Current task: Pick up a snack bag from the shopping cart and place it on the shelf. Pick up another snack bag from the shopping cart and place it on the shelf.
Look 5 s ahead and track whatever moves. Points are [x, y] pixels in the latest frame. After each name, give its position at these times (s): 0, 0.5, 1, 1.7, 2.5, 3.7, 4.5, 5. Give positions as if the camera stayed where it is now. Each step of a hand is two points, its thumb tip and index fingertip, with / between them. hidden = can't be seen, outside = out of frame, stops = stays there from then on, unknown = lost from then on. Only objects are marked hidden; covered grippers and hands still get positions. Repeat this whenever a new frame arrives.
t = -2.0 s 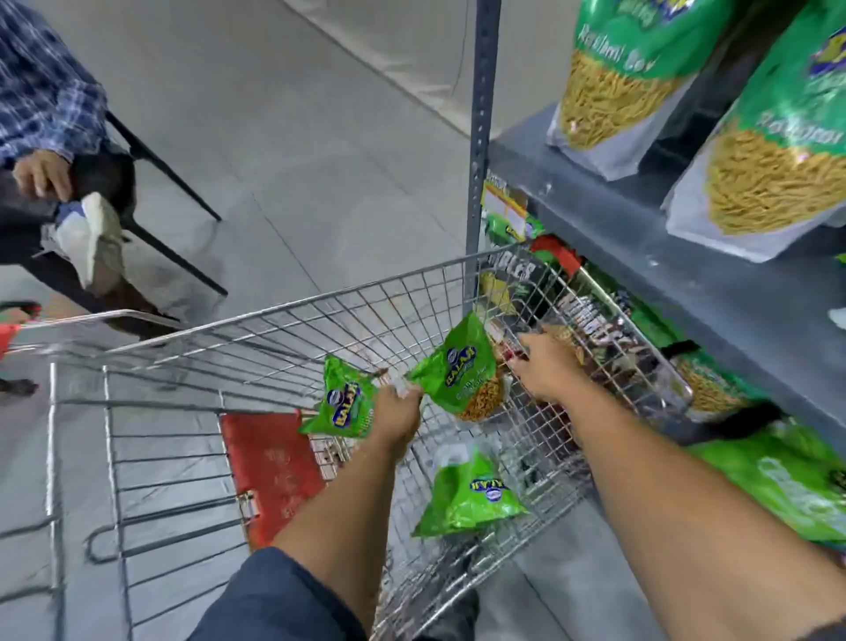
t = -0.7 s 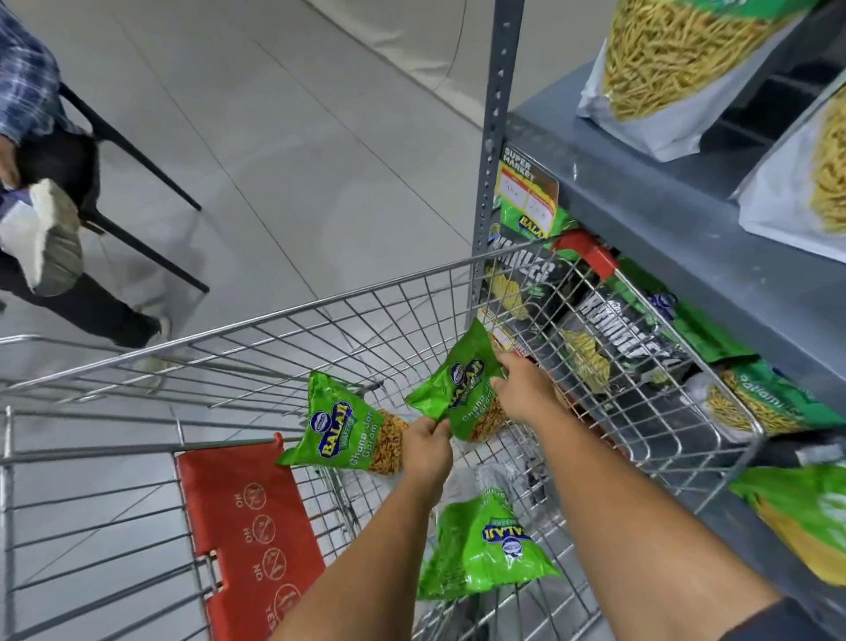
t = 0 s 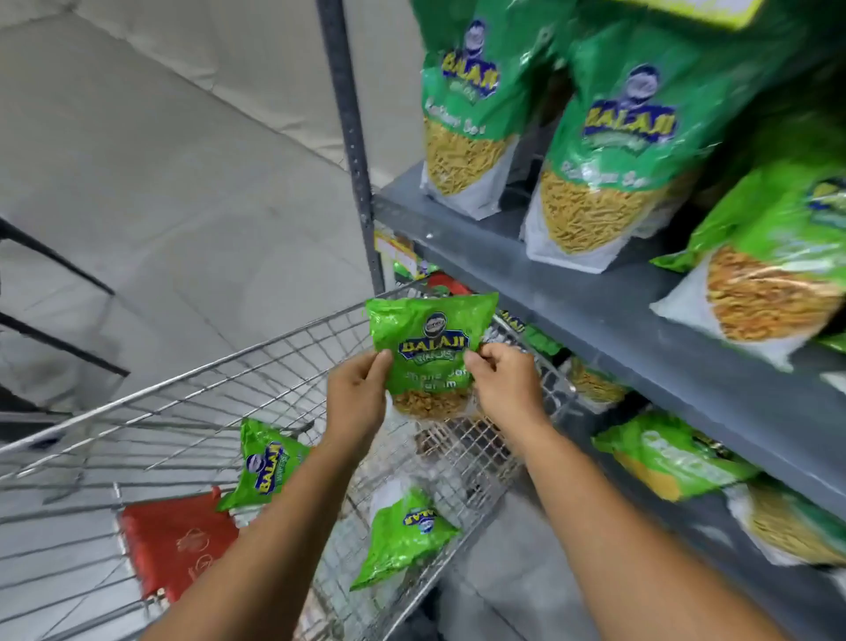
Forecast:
green Balaji Chana Jor Garam bag: [431, 357] [785, 273] [804, 296] [822, 288] stops
green Balaji Chana Jor Garam bag: [270, 467] [270, 467] [270, 467] [270, 467] [270, 467] [271, 444] [574, 368] outside
left hand: [389, 353]/[399, 378] [714, 206]/[672, 268] [762, 241]/[754, 267] [705, 241]/[701, 242] [315, 523]/[316, 528] [275, 481]/[275, 507] [493, 335]/[478, 373] outside
right hand: [465, 352]/[474, 376] outside/[841, 289] outside outside [406, 448]/[400, 443] [311, 437]/[312, 442] [576, 358]/[582, 374] outside

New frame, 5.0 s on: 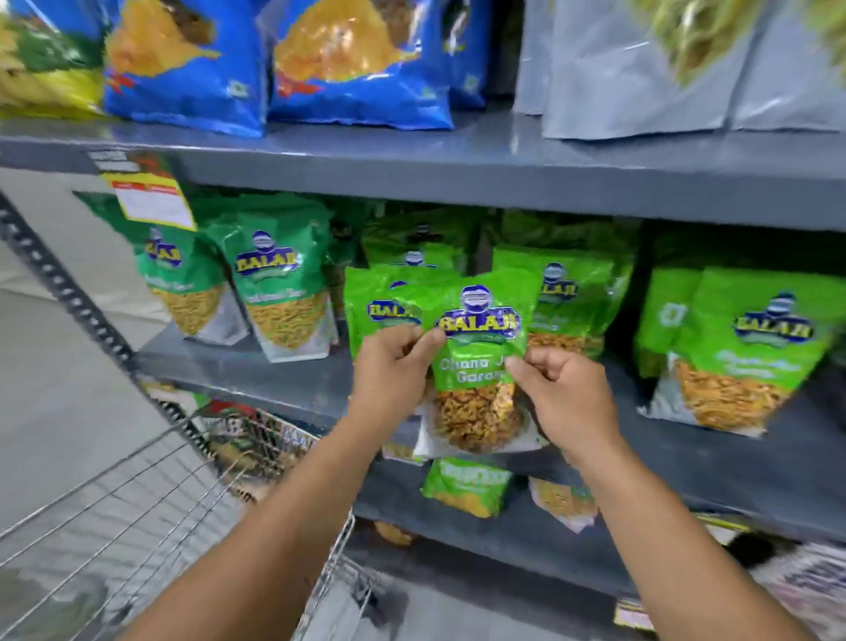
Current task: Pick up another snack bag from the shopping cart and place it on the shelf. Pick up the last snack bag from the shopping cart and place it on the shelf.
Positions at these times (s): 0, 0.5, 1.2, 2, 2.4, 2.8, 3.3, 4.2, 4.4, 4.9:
green Balaji Chana Jor Garam bag: [477, 363] [554, 362] [548, 358] stops
green Balaji Chana Jor Garam bag: outside outside outside outside outside outside outside outside outside [118, 606]
left hand: [439, 329]/[415, 369] [527, 334]/[515, 364] [470, 349]/[467, 344] outside outside outside outside outside outside outside
right hand: [504, 359]/[503, 366] [579, 369]/[580, 370] [581, 371]/[596, 350] [217, 564]/[212, 563] [268, 598]/[247, 612] [230, 626]/[224, 625] [230, 626]/[224, 629] [249, 595]/[247, 603] [247, 590]/[246, 598] [166, 601]/[172, 581]

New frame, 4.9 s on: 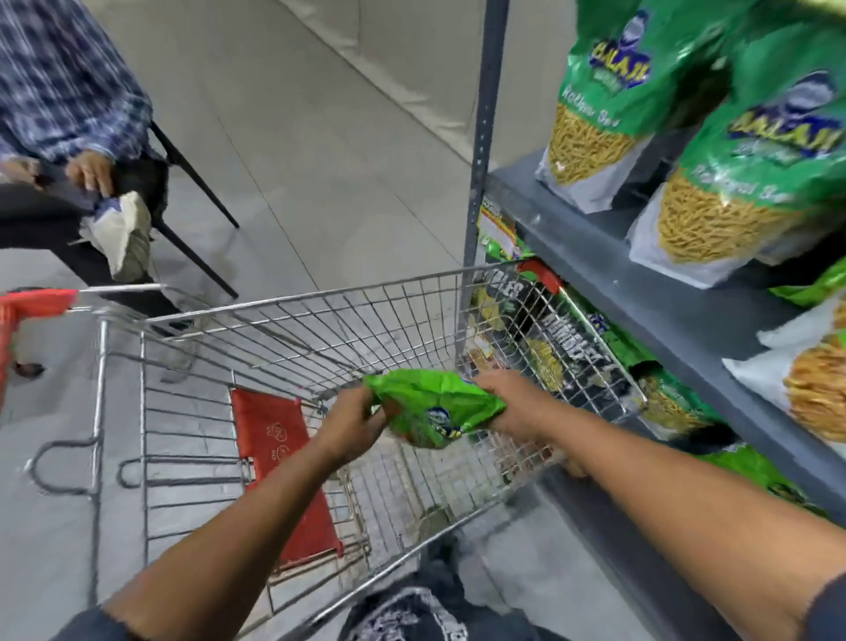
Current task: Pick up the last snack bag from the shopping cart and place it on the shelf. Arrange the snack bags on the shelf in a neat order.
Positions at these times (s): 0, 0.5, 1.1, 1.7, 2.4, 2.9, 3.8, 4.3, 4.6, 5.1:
green Balaji Chana Jor Garam bag: [434, 406] [632, 388] outside outside outside outside outside hidden hidden hidden
left hand: [393, 405]/[400, 410] [590, 356]/[598, 353] outside outside outside outside outside outside outside outside
right hand: [462, 425]/[465, 410] [688, 378]/[697, 398] outside unknown

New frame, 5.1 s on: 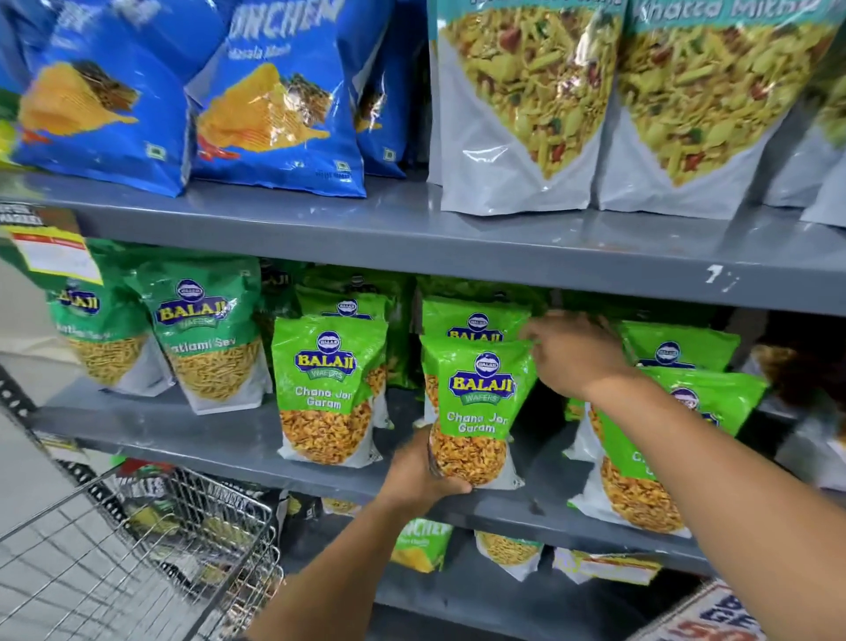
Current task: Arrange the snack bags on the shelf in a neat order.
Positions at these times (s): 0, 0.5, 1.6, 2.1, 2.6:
green Balaji Chana Jor Garam bag: [476, 411] [469, 412] [405, 393] stops
left hand: [473, 490]/[452, 435] [469, 489]/[451, 436] [327, 476]/[294, 417] [328, 461]/[311, 426] [327, 461]/[312, 423]
right hand: [534, 349]/[518, 337] [456, 327]/[451, 330] [372, 330]/[376, 321] [299, 324]/[300, 305] [265, 318]/[271, 314]

